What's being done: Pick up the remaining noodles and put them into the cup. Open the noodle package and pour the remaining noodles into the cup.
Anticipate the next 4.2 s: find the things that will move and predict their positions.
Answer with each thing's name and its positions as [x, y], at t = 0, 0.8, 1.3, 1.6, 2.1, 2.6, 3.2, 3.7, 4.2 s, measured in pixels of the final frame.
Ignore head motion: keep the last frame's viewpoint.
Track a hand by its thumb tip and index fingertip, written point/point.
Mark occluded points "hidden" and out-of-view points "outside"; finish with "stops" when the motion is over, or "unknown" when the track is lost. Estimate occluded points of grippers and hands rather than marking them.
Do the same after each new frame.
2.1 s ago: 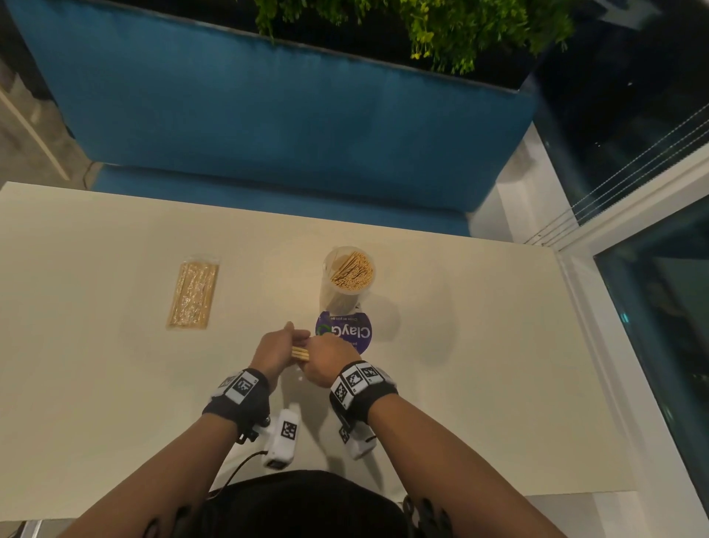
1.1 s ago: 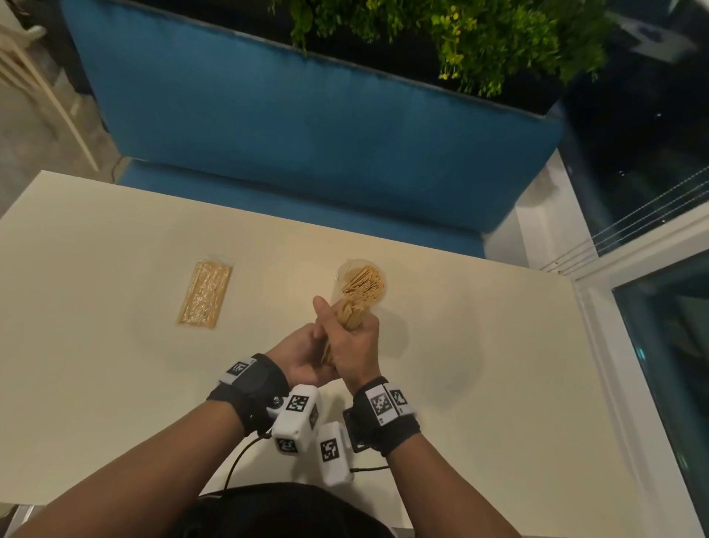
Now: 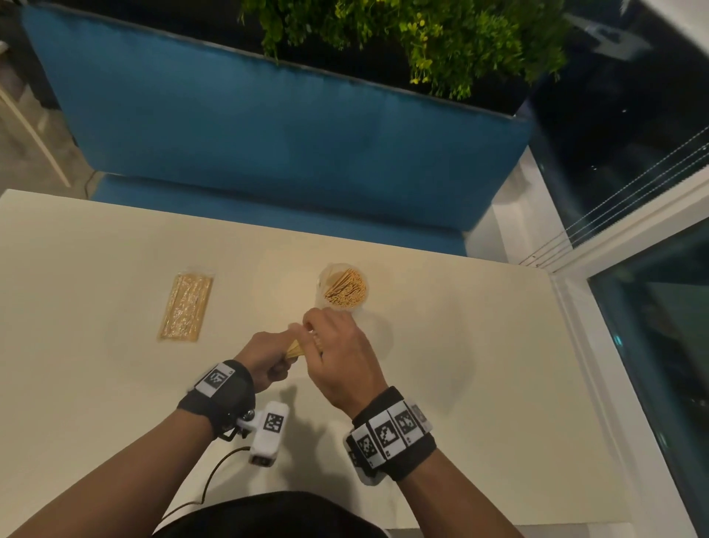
bundle of dry yellow noodles: [297, 348] [325, 302] [368, 279] [346, 270] [354, 275] [332, 280] hidden hidden hidden
left hand: [299, 334]/[296, 351] [307, 276]/[307, 303] [327, 299]/[320, 262] [348, 313]/[338, 272] [346, 309]/[340, 274] [342, 309]/[335, 275] [339, 301]/[336, 268] [337, 300]/[335, 270] [241, 404]/[229, 421]
right hand: [304, 326]/[307, 333] [351, 297]/[349, 289] [398, 274]/[396, 270] [374, 249]/[365, 250] [391, 255]/[382, 265] [331, 289]/[332, 271] [329, 287]/[341, 266] [330, 297]/[340, 276] [328, 306]/[326, 286]

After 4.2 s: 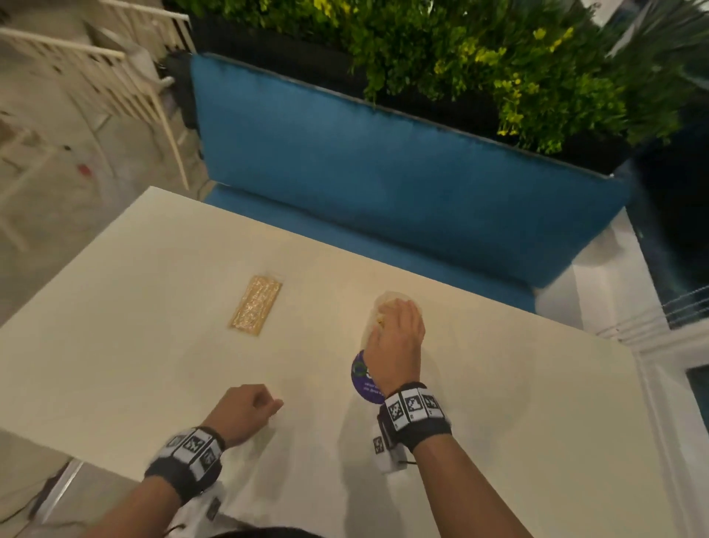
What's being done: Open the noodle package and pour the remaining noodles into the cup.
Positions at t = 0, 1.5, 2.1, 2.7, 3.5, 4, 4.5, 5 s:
clear plastic noodle package: [256, 304] hidden [349, 386] [336, 379] [336, 376] [337, 374] [336, 358] [314, 328]
bundle of dry yellow noodles: [256, 305] hidden hidden hidden hidden hidden [334, 362] [314, 330]

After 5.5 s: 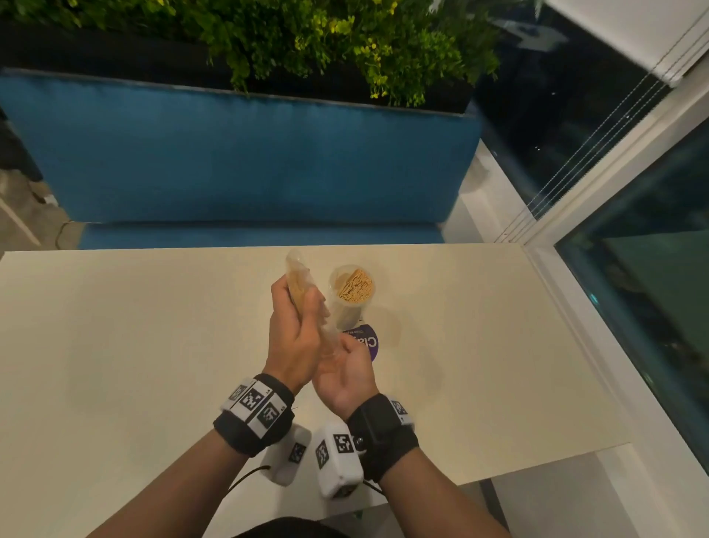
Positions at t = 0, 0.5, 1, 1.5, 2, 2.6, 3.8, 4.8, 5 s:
clear plastic noodle package: [307, 291] [307, 297] [294, 291] [262, 277] [252, 269] [264, 382] hidden hidden hidden
bundle of dry yellow noodles: [301, 295] [307, 312] [308, 341] [293, 333] [291, 323] [338, 380] [354, 279] hidden hidden
left hand: [313, 290]/[308, 278] [315, 291]/[306, 284] [297, 276]/[293, 265] [245, 248]/[253, 251] [231, 241]/[237, 249] [275, 393]/[251, 387] [366, 305]/[334, 265] [341, 285]/[334, 266] [342, 290]/[333, 266]
right hand: [331, 334]/[308, 324] [318, 334]/[301, 325] [309, 339]/[293, 330] [311, 339]/[297, 334] [314, 350]/[310, 342] [360, 401]/[354, 395] [367, 266]/[365, 261] [334, 287]/[336, 268] [337, 289]/[342, 274]

